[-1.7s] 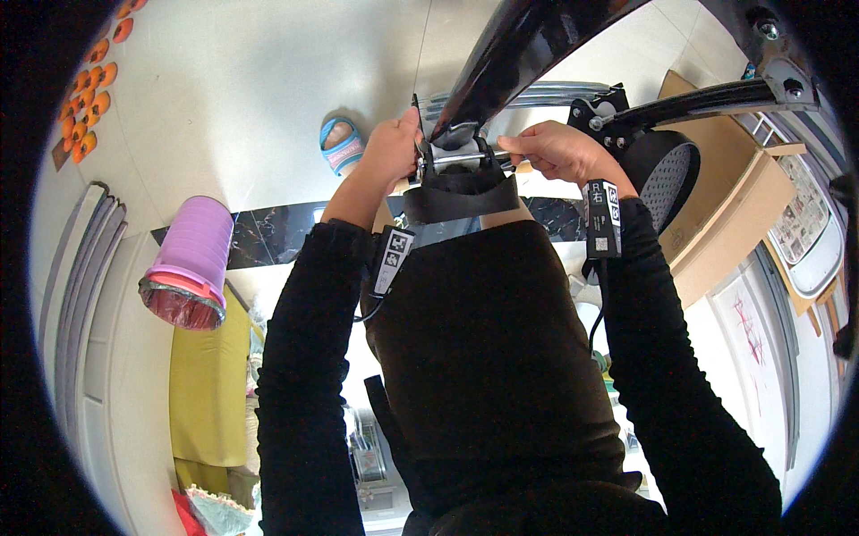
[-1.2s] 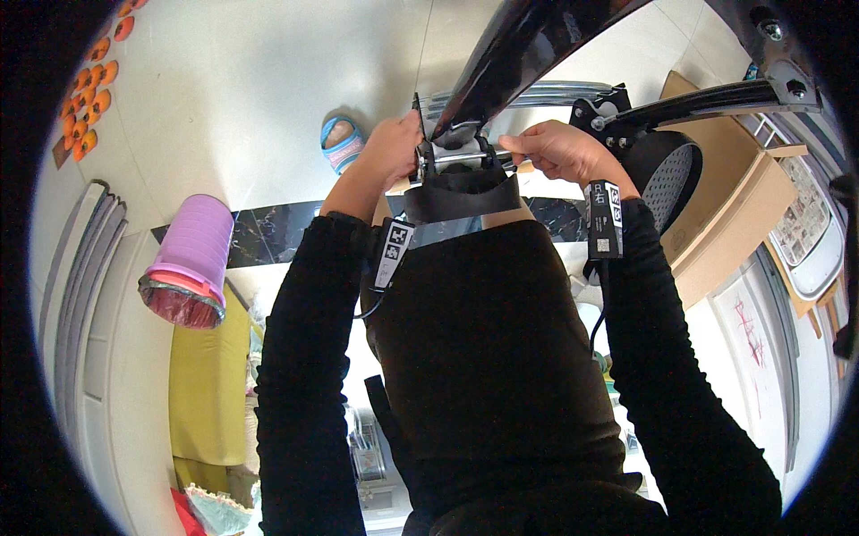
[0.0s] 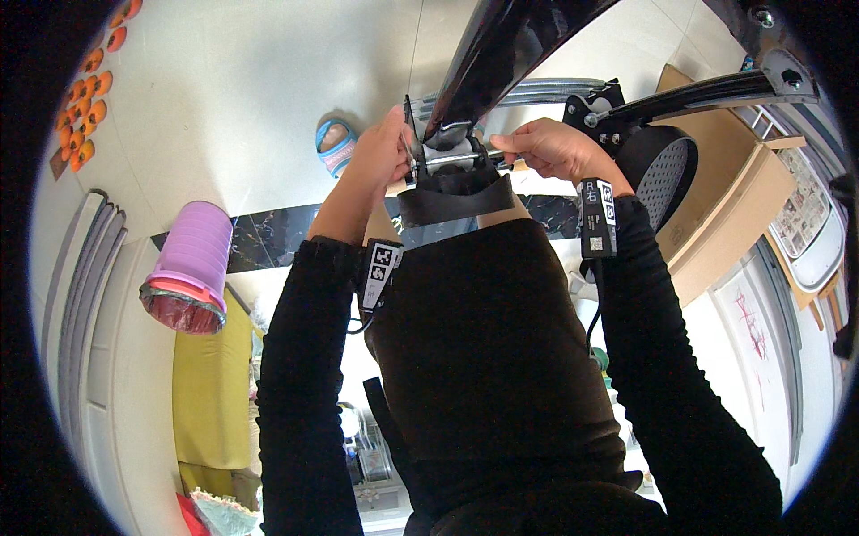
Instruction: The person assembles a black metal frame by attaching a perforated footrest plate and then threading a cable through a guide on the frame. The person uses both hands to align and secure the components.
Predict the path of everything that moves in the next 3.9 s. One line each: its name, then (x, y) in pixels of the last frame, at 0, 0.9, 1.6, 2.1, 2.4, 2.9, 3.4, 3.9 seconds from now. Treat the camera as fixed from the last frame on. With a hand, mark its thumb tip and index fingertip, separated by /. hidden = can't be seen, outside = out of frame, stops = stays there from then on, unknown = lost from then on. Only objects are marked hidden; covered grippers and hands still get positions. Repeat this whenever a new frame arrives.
small flat metal wrench: (407, 145) (405, 137) (410, 136) (411, 140) (412, 141) (418, 172) (381, 141) (396, 136)
left hand: (396, 107)/(405, 142) (404, 120)/(403, 130) (405, 107)/(411, 133) (408, 111)/(410, 134) (414, 111)/(410, 130) (419, 168)/(419, 163) (370, 105)/(385, 139) (390, 99)/(399, 133)
right hand: (490, 135)/(513, 158) (492, 137)/(514, 158) (491, 138)/(515, 160) (491, 136)/(515, 161) (491, 136)/(516, 158) (491, 139)/(512, 159) (504, 152)/(505, 151) (499, 154)/(500, 154)

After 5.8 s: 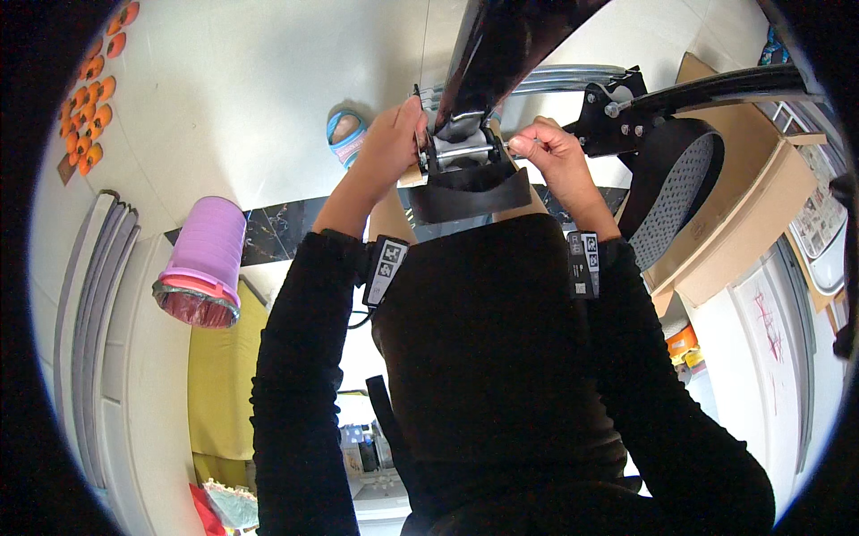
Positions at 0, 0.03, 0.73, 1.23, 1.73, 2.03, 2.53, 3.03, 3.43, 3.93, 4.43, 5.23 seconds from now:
small flat metal wrench: (416, 142) (416, 142) (421, 137) (418, 138) (422, 140) (428, 157) (439, 188) (424, 187) (423, 186) (422, 179) (397, 147) (416, 140)
left hand: (417, 95)/(420, 131) (416, 96)/(420, 131) (414, 93)/(418, 130) (415, 95)/(420, 129) (414, 98)/(420, 126) (424, 116)/(420, 128) (447, 191)/(437, 169) (445, 203)/(435, 170) (439, 202)/(435, 171) (438, 200)/(432, 174) (380, 121)/(391, 135) (411, 97)/(415, 138)

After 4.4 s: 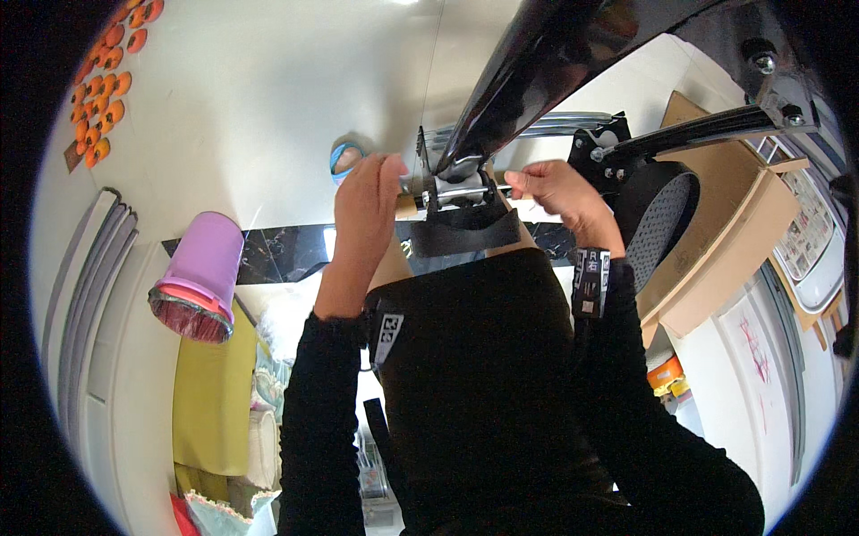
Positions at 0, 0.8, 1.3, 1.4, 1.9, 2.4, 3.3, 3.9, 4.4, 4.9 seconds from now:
small flat metal wrench: (403, 184) (418, 177) (421, 175) (423, 175) (423, 175) (408, 180) (423, 174) (426, 181) (373, 196) (412, 180)
left hand: (389, 158)/(397, 172) (416, 136)/(417, 175) (420, 134)/(421, 170) (423, 137)/(422, 172) (423, 137)/(421, 169) (402, 145)/(408, 169) (425, 136)/(423, 170) (426, 135)/(422, 167) (358, 166)/(374, 190) (409, 140)/(413, 172)

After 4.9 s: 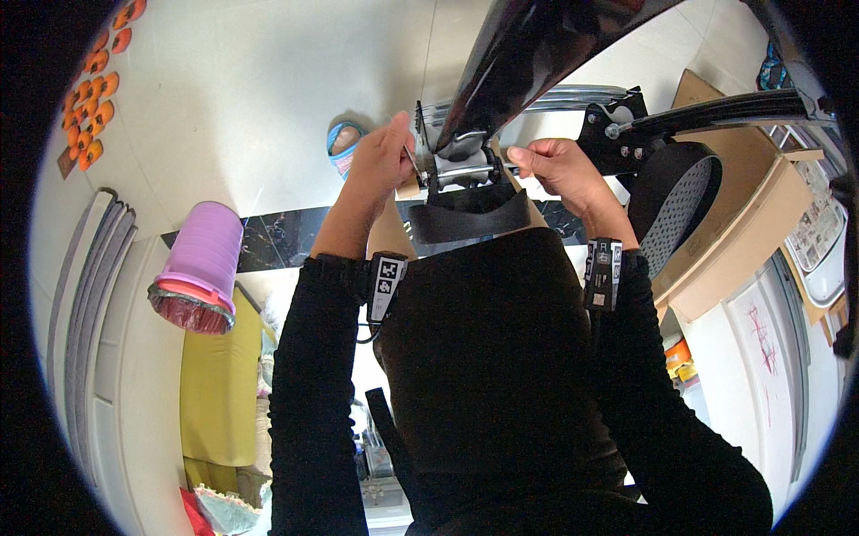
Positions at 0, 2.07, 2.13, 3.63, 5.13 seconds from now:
small flat metal wrench: (411, 159) (413, 158) (409, 151) (424, 164) (428, 168)
left hand: (406, 117)/(412, 151) (395, 153)/(404, 159) (389, 132)/(401, 147) (423, 155)/(424, 159) (426, 142)/(422, 148)

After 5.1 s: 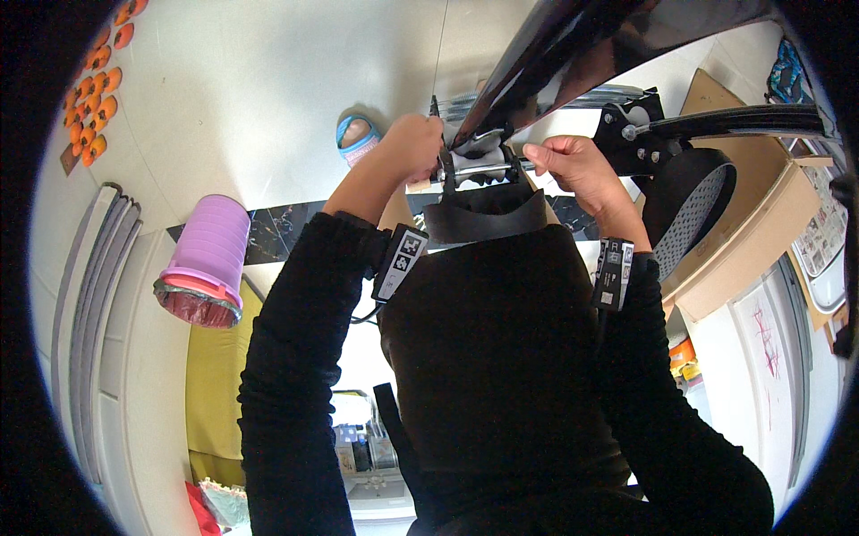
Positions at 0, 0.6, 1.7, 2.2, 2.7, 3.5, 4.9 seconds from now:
small flat metal wrench: (440, 163) (440, 165) (438, 165) (429, 161) (427, 174) (437, 157) (435, 157)
left hand: (439, 137)/(434, 143) (432, 152)/(425, 146) (436, 127)/(435, 159) (431, 135)/(429, 156) (424, 141)/(426, 154) (435, 114)/(438, 148) (429, 97)/(434, 154)

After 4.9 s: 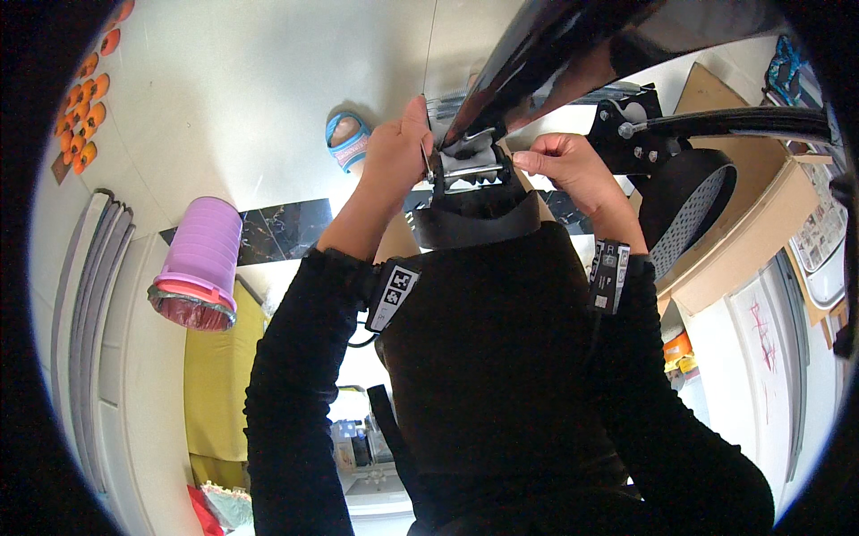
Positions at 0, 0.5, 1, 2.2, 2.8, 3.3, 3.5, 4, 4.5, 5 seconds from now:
left hand: (418, 95)/(424, 153) (427, 102)/(427, 151) (430, 105)/(430, 136) (409, 115)/(411, 138) (427, 137)/(420, 150) (429, 139)/(422, 150) (423, 160)/(421, 147) (434, 122)/(422, 149) (430, 109)/(428, 150) (427, 99)/(429, 150)

